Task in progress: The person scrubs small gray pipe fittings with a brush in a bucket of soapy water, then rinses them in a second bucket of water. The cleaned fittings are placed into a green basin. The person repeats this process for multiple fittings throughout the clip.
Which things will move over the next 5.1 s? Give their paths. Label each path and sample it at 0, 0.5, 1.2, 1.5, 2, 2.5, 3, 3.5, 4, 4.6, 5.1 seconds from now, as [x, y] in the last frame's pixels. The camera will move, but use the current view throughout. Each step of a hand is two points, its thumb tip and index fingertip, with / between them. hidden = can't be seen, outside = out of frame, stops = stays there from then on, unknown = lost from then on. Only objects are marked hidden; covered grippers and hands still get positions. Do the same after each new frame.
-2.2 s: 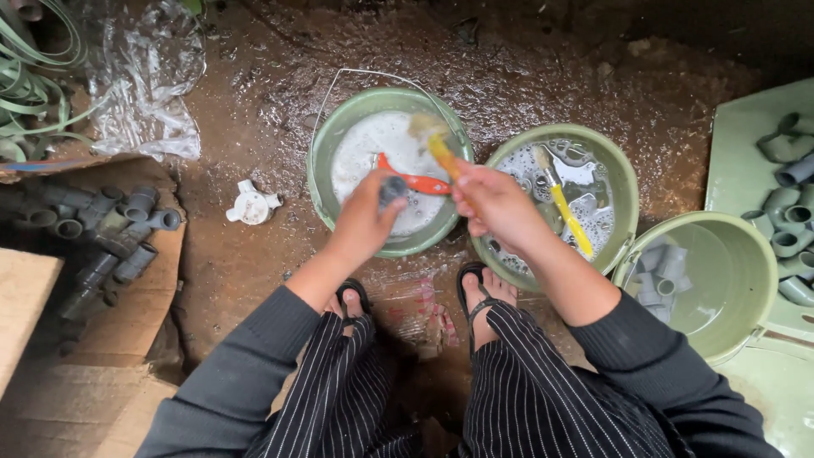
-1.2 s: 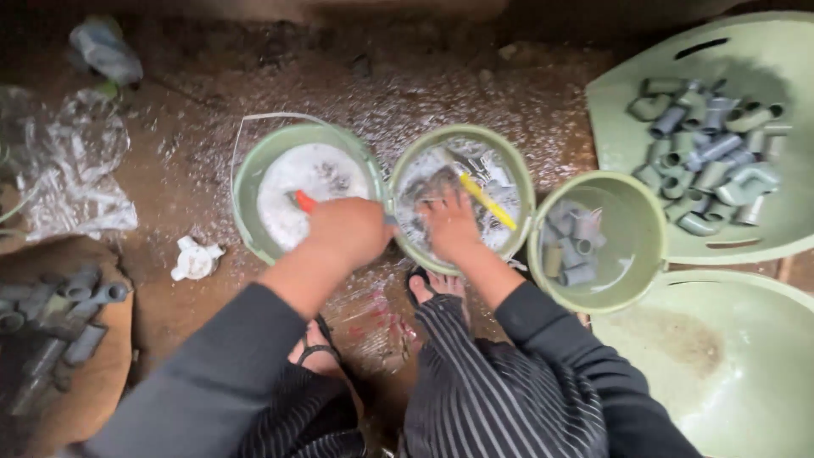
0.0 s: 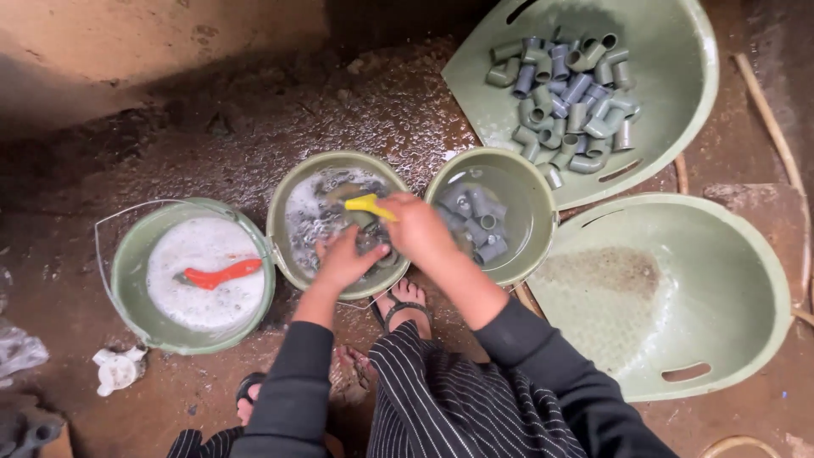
yellow-handled paintbrush: [361, 204] [399, 221] [418, 237] [396, 208] [390, 250] [396, 228] [379, 226] [377, 277] [394, 222] [374, 228] [414, 205]
gray pipe fitting: hidden hidden [354, 228] [358, 240] [330, 239] [353, 244] [326, 245] [337, 249] [341, 246] [335, 250] [346, 236]
left hand: [391, 247]/[361, 230] [391, 248]/[369, 210] [354, 236]/[347, 218] [340, 238]/[355, 222] [324, 224]/[330, 218] [328, 225]/[361, 226] [295, 238]/[329, 231] [308, 240]/[342, 229] [313, 237]/[341, 233] [317, 238]/[335, 236] [357, 243]/[343, 229]
right hand: [387, 221]/[377, 204] [387, 231]/[395, 207] [395, 213]/[393, 204] [382, 208]/[374, 192] [352, 243]/[350, 225] [357, 229]/[355, 224] [352, 232]/[346, 220] [343, 259]/[342, 253] [355, 220]/[351, 218] [362, 235]/[353, 218] [378, 203]/[372, 186]

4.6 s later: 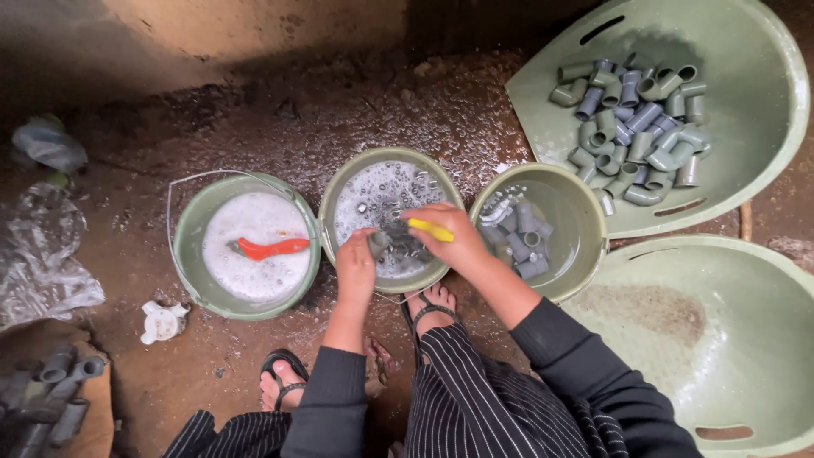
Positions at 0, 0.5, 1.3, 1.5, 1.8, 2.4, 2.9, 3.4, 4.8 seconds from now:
yellow-handled paintbrush: [421, 226] [465, 209] [436, 255] [523, 220] [450, 232] [473, 223] [428, 268] [427, 257] [450, 232]
gray pipe fitting: [379, 243] [391, 230] [388, 239] [464, 232] hidden hidden hidden hidden hidden
left hand: [364, 228]/[380, 230] [401, 239]/[388, 224] [374, 220]/[393, 221] [461, 230]/[451, 215] [419, 243]/[405, 220] [416, 260]/[413, 232] [371, 229]/[386, 215] [359, 223]/[379, 209] [396, 233]/[412, 227]
right hand: [408, 232]/[403, 214] [431, 202]/[427, 185] [410, 256]/[407, 238] [478, 201]/[480, 179] [429, 232]/[426, 209] [447, 217]/[449, 199] [392, 268]/[389, 242] [390, 261]/[386, 239] [413, 235]/[412, 217]

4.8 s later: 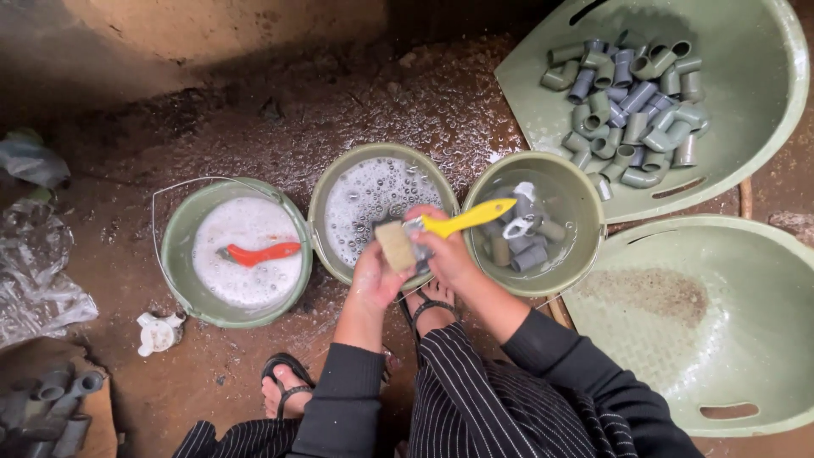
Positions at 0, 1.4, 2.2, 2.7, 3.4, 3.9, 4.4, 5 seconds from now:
yellow-handled paintbrush: [443, 228] [400, 251] [400, 256] [462, 226] [486, 208] [476, 198] [468, 209] [428, 233]
gray pipe fitting: [385, 234] [379, 240] [372, 234] [398, 231] [437, 228] hidden hidden hidden
left hand: [388, 230]/[404, 223] [385, 250]/[381, 238] [359, 233]/[372, 221] [441, 224]/[452, 208] [442, 233]/[435, 214] [403, 247]/[397, 225] [393, 257]/[396, 228] [369, 224]/[385, 219]
right hand: [405, 233]/[403, 213] [401, 246]/[388, 232] [381, 256]/[373, 238] [435, 219]/[430, 200] [444, 197]/[440, 179] [439, 190]/[437, 168] [444, 206]/[442, 185] [394, 222]/[396, 209]

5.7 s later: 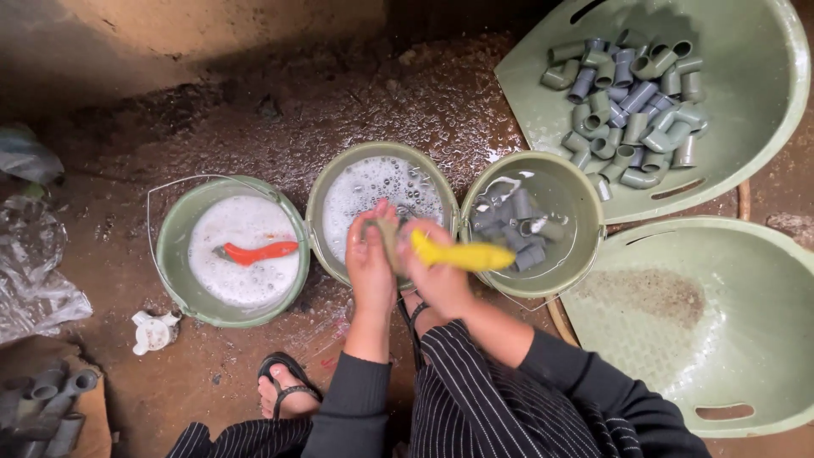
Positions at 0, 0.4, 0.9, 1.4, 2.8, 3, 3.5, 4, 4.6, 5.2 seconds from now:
yellow-handled paintbrush: [440, 253] [447, 237] [437, 256] [421, 255] [451, 243] [438, 253] [425, 263] [464, 226] [518, 216] [431, 235]
gray pipe fitting: [378, 233] [382, 235] [387, 253] [379, 255] [389, 253] [386, 250] [376, 235] [378, 222] [416, 234] hidden
left hand: [372, 227]/[376, 213] [369, 227]/[378, 211] [365, 234]/[390, 228] [349, 238]/[374, 248] [367, 229]/[398, 245] [361, 229]/[398, 241] [358, 225]/[398, 216] [387, 219]/[376, 215] [440, 243]/[425, 213] [421, 256]/[412, 245]
right hand: [402, 241]/[405, 229] [409, 223]/[411, 210] [398, 249]/[396, 242] [394, 254]/[391, 242] [414, 239]/[412, 222] [419, 236]/[410, 226] [415, 242]/[403, 232] [433, 221]/[432, 203] [468, 203]/[476, 177] [414, 234]/[407, 214]

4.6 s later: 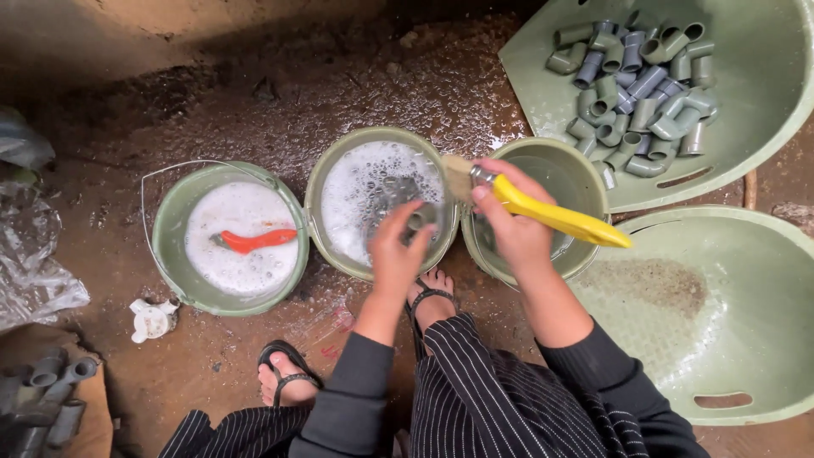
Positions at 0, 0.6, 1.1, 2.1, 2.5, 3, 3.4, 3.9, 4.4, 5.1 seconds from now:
yellow-handled paintbrush: [524, 204] [433, 223] [468, 208] [466, 204] [470, 203] [446, 245] [430, 252] [436, 241] [440, 241] [435, 247]
gray pipe fitting: hidden hidden hidden [395, 220] [393, 222] [395, 233] [382, 236] stops
left hand: [442, 231]/[427, 200] [422, 244]/[413, 233] [408, 254]/[393, 240] [396, 229]/[398, 204] [395, 227]/[385, 200] [388, 224]/[403, 207] [371, 228]/[390, 214] [375, 223]/[392, 215] [361, 215]/[397, 205] [370, 214]/[391, 215]
right hand: [473, 190]/[481, 163] [416, 222]/[409, 201] [443, 200]/[440, 185] [429, 214]/[429, 197] [442, 198]/[441, 188] [419, 223]/[417, 209] [396, 238]/[393, 223] [400, 231]/[399, 218] [403, 239]/[401, 224] [392, 247]/[387, 234]

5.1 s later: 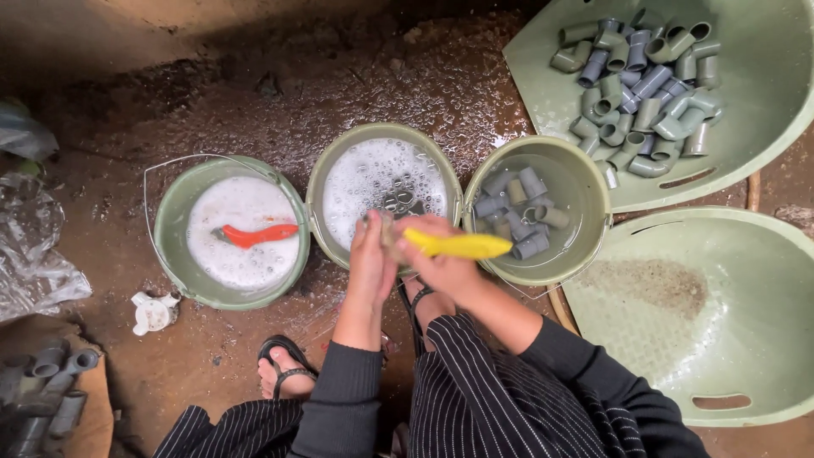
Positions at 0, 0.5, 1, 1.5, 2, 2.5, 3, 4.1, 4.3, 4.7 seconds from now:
yellow-handled paintbrush: [435, 244] [439, 246] [420, 250] [414, 226] [472, 193] [414, 261] [517, 182] [403, 193] [420, 181] [444, 190]
gray pipe fitting: [379, 229] [389, 231] [375, 236] [363, 216] [391, 217] [384, 226] [455, 215] hidden hidden hidden
gray-green pipe fitting: hidden hidden hidden hidden hidden hidden hidden hidden [380, 218] [370, 201]
left hand: [371, 211]/[392, 212] [364, 208]/[392, 210] [351, 216]/[386, 214] [381, 208]/[372, 210] [379, 199]/[393, 197] [368, 213]/[375, 199] [452, 221]/[445, 198] [399, 248]/[389, 229] [392, 238]/[379, 210] [362, 207]/[363, 208]
right hand: [393, 244]/[388, 231] [397, 234]/[393, 221] [388, 244]/[383, 230] [416, 217]/[410, 202] [442, 195]/[439, 171] [394, 250]/[386, 226] [484, 164]/[493, 133] [388, 208]/[399, 211] [399, 183]/[396, 176] [415, 185]/[415, 166]

